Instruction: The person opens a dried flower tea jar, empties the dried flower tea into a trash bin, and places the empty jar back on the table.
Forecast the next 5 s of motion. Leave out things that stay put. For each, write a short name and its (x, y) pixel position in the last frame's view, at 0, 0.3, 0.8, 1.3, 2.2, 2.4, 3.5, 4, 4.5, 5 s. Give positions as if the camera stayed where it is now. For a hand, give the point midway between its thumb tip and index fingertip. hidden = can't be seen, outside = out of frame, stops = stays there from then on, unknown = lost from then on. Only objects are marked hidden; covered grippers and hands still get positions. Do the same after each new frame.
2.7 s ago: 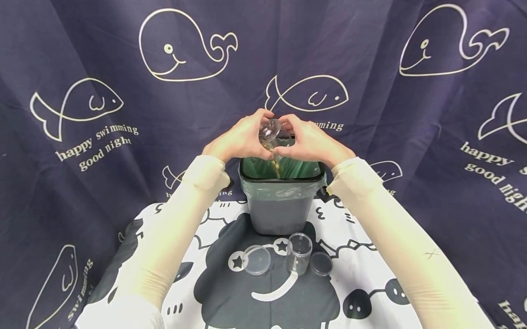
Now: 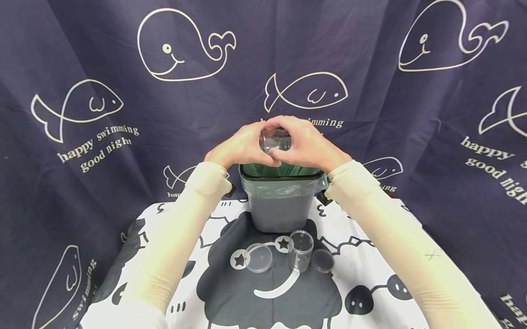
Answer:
short wide clear plastic jar: (275, 140) (273, 139) (267, 131) (263, 127) (226, 188) (227, 207) (228, 247) (230, 250) (231, 251) hidden
left hand: (282, 148) (281, 146) (274, 133) (267, 130) (237, 191) (237, 208) (233, 249) (236, 253) (235, 253) unknown
right hand: (274, 138) (280, 133) (294, 125) (296, 132) (281, 173) (278, 189) (252, 253) (255, 254) stops

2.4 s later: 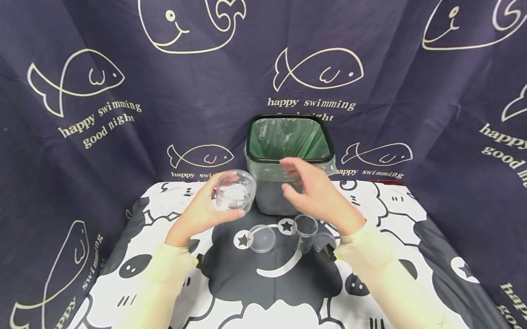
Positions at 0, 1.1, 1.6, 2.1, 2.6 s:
short wide clear plastic jar: (234, 192) (233, 230) (235, 233) (236, 234) hidden
left hand: (244, 193) (238, 232) (240, 236) (240, 236) unknown
right hand: (286, 175) (257, 237) stops

